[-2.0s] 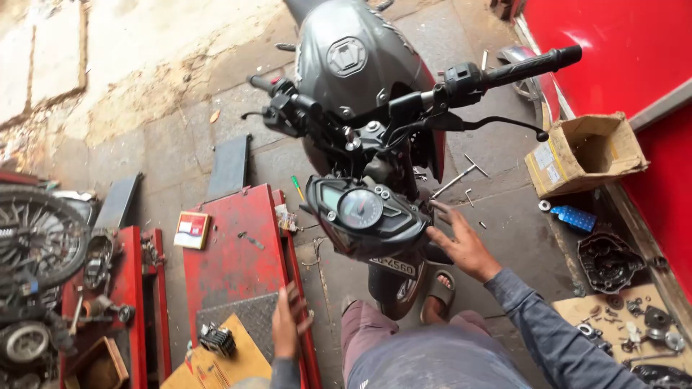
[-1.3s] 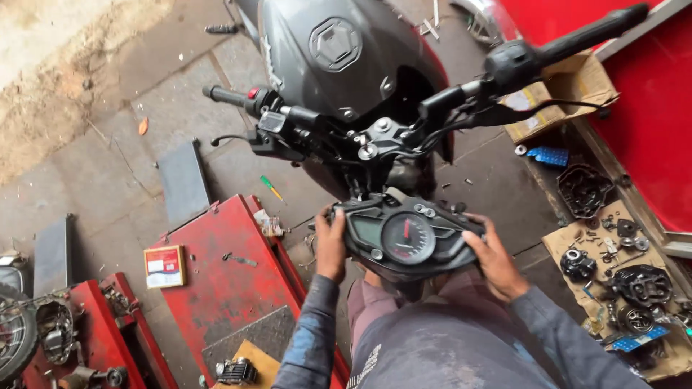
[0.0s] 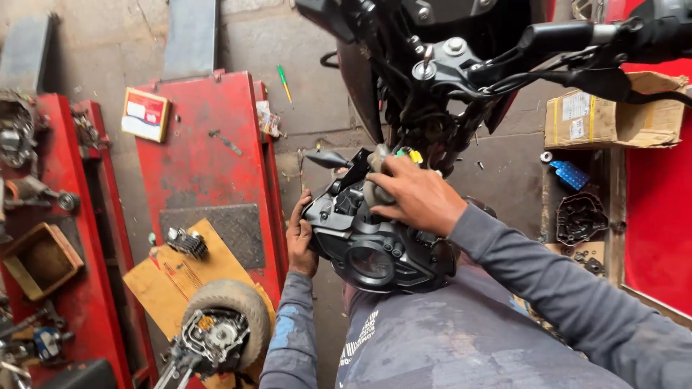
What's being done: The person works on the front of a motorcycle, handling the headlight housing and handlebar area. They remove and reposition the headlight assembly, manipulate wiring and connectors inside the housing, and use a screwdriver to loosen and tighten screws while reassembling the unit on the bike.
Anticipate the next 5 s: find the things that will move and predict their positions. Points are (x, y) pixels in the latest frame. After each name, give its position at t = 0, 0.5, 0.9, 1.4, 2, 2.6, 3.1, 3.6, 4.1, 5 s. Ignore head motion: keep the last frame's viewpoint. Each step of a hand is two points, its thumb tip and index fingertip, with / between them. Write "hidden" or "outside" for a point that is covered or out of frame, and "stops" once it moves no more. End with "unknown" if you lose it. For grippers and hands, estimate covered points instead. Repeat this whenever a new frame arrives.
black headlight assembly with speedometer: (373, 236) (377, 236) (378, 233) (382, 234) (384, 234) (387, 228) (403, 218) stops
round rubber dust cap with connector: (378, 192) (399, 191) (398, 189) (421, 197) (444, 178) (452, 167) (452, 164) (455, 158) stops
thin wire retaining clip: hidden hidden hidden hidden (396, 196) (396, 196) (396, 196) (396, 196) (400, 182) (375, 185)
left hand: (305, 219)/(309, 197) (323, 224)/(320, 199) (327, 227)/(321, 200) (325, 231)/(320, 203) (325, 233)/(320, 204) (328, 229)/(318, 199) (369, 192)/(368, 178) (410, 170)/(396, 166) (422, 161)/(415, 156) (385, 180)/(383, 182)
right hand: (376, 213)/(372, 178) (400, 206)/(392, 176) (392, 215)/(385, 178) (423, 200)/(431, 184) (454, 172)/(459, 157) (464, 159)/(457, 151) (460, 160)/(455, 145) (463, 156)/(459, 141) stops

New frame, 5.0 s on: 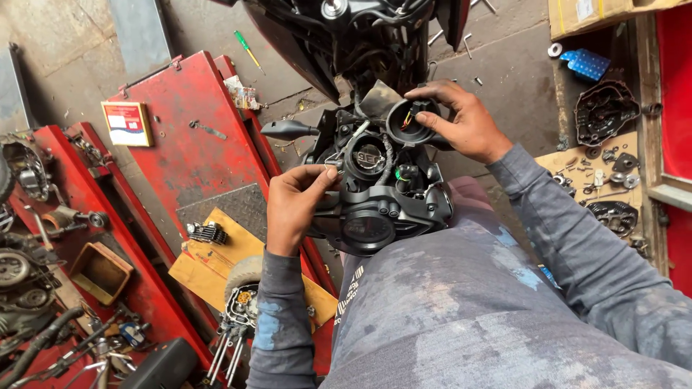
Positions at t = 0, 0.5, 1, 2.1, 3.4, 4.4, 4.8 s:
round rubber dust cap with connector: (410, 122) (424, 120) (423, 126) (440, 121) (459, 132) (422, 141) (391, 150)
thin wire retaining clip: (336, 168) (338, 168) (321, 177) (329, 209) (340, 230) (342, 230) (344, 218)
left hand: (333, 172)/(336, 170) (324, 179)/(332, 176) (297, 177)/(310, 176) (300, 189)/(300, 187) (293, 219)/(287, 215) (295, 216)/(293, 213) (308, 211)/(311, 209)
right hand: (418, 118)/(411, 96) (431, 117)/(423, 97) (426, 122)/(419, 103) (437, 109)/(434, 92) (444, 126)/(444, 121) (408, 143)/(399, 134) (369, 145)/(359, 121)

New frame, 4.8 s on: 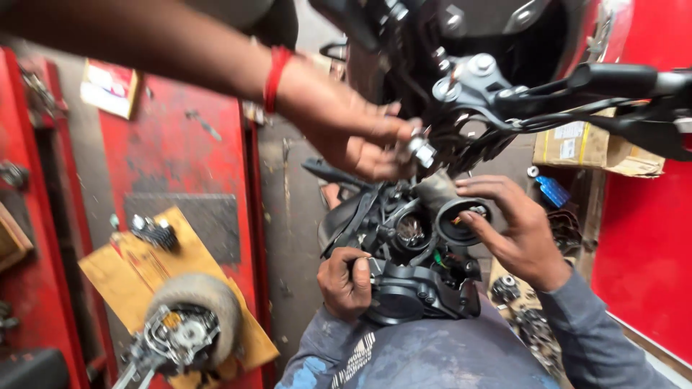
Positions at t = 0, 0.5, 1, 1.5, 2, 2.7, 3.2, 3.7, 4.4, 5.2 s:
round rubber dust cap with connector: (462, 221) (474, 234) stops
thin wire retaining clip: (376, 270) (386, 265) (370, 259) (373, 260) (364, 255) (370, 262) (370, 260) (371, 261) (381, 241) hidden
blue-tipped headlight bulb: (421, 149) (439, 172) (462, 196) (417, 248) (412, 236) (404, 231) (404, 228) (405, 234) (427, 248) (425, 253)
left hand: (363, 260)/(364, 257) (372, 254)/(373, 253) (357, 251)/(369, 252) (360, 245)/(366, 250) (350, 241)/(356, 247) (355, 244)/(363, 250) (358, 245)/(363, 250) (360, 244)/(364, 248) (383, 248)/(395, 244) (450, 277)/(440, 242)
right hand: (462, 217)/(464, 193) (439, 220)/(458, 151) (490, 217)/(480, 181) (439, 255)/(435, 237) (434, 257)/(425, 245) (419, 244)/(415, 237) (423, 242)/(410, 232) (429, 247)/(416, 238) (461, 250)/(452, 238) (465, 258)/(456, 246)

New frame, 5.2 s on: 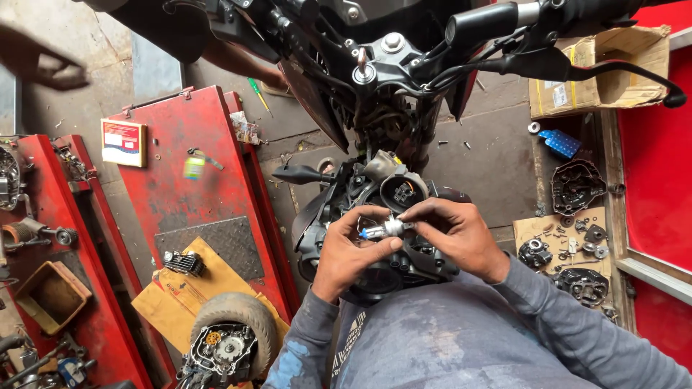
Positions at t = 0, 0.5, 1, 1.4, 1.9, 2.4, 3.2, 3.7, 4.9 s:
round rubber dust cap with connector: (403, 191) (410, 201) (409, 202) (416, 199) (415, 196) (414, 192) (413, 187) stops
blue-tipped headlight bulb: (384, 229) (376, 217) (381, 215) (386, 212) (391, 219) (379, 199) (383, 203) (387, 199) (391, 195)
left hand: (398, 244)/(388, 215) (388, 231)/(379, 209) (384, 227)/(378, 208) (385, 224)/(381, 207) (393, 228)/(393, 212) (385, 209)/(378, 191) (386, 211)/(385, 194) (390, 207)/(391, 193) (381, 206)/(383, 194)
right hand: (416, 226)/(406, 216) (411, 218)/(406, 186) (414, 217)/(401, 198) (414, 224)/(409, 192) (417, 206)/(414, 201) (497, 189)/(474, 160) (415, 206)/(401, 181) (416, 199)/(400, 181) (420, 206)/(400, 171)

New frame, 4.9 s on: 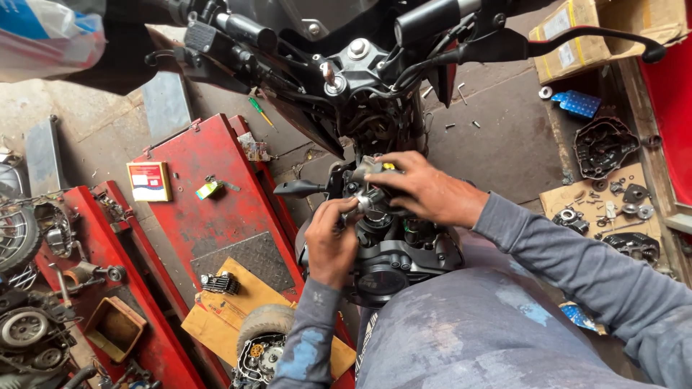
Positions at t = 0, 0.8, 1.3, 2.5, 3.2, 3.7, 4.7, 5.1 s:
round rubber dust cap with connector: (384, 189) (383, 185) (385, 185) (379, 193) (391, 199) (411, 194) (400, 193) (402, 184)
blue-tipped headlight bulb: (361, 203) (361, 204) (354, 206) (350, 217) (359, 230) (362, 242) (373, 236) (372, 239)
left hand: (354, 215)/(352, 204) (354, 215)/(346, 203) (357, 212)/(348, 204) (346, 231)/(336, 223) (333, 241)/(325, 234) (340, 242)/(330, 241) (385, 244)/(368, 236) (383, 248)/(369, 246)
right hand: (394, 208)/(367, 177) (379, 201)/(366, 191) (386, 211)/(368, 187) (385, 223)/(380, 215) (389, 235)/(368, 223) (403, 236)/(369, 217) (397, 244)/(369, 228) (401, 239)/(377, 222)

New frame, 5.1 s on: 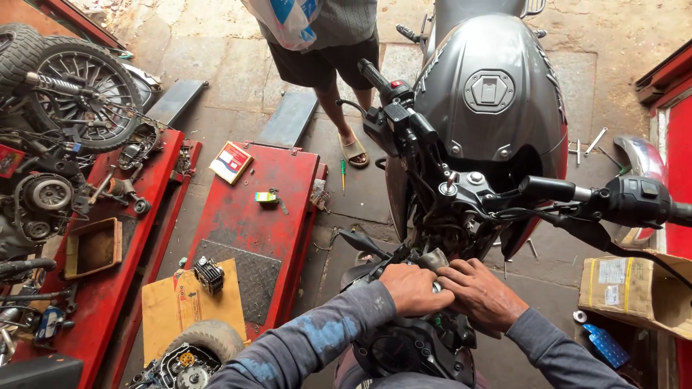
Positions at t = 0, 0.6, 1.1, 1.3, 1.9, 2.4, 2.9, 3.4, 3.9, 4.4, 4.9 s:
round rubber dust cap with connector: (449, 283) (460, 276) (455, 282) (461, 272) stops
thin wire retaining clip: hidden hidden hidden hidden (373, 266) (382, 263) (383, 262) (384, 255) (388, 251) stops
blue-tipped headlight bulb: (435, 286) (409, 254) (415, 289) (422, 289) (429, 289) (426, 275) (422, 272) (422, 269) (423, 268) (427, 264) (429, 267)
left hand: (445, 295)/(422, 295) (411, 249)/(421, 252) (409, 280)/(426, 292) (413, 287)/(432, 293) (368, 239)/(391, 243) (377, 239)/(395, 247) (374, 236)/(393, 244) (378, 230)/(394, 239) (379, 227)/(396, 237) stops
right hand: (449, 307)/(439, 281) (468, 288)/(461, 261) (437, 302)/(434, 268) (429, 302)/(426, 275) (445, 283)/(434, 279) (437, 288)/(432, 269) (437, 291)/(426, 270) (434, 285)/(424, 267) (433, 281)/(424, 267) (449, 291)/(433, 267) (468, 297)/(443, 265)

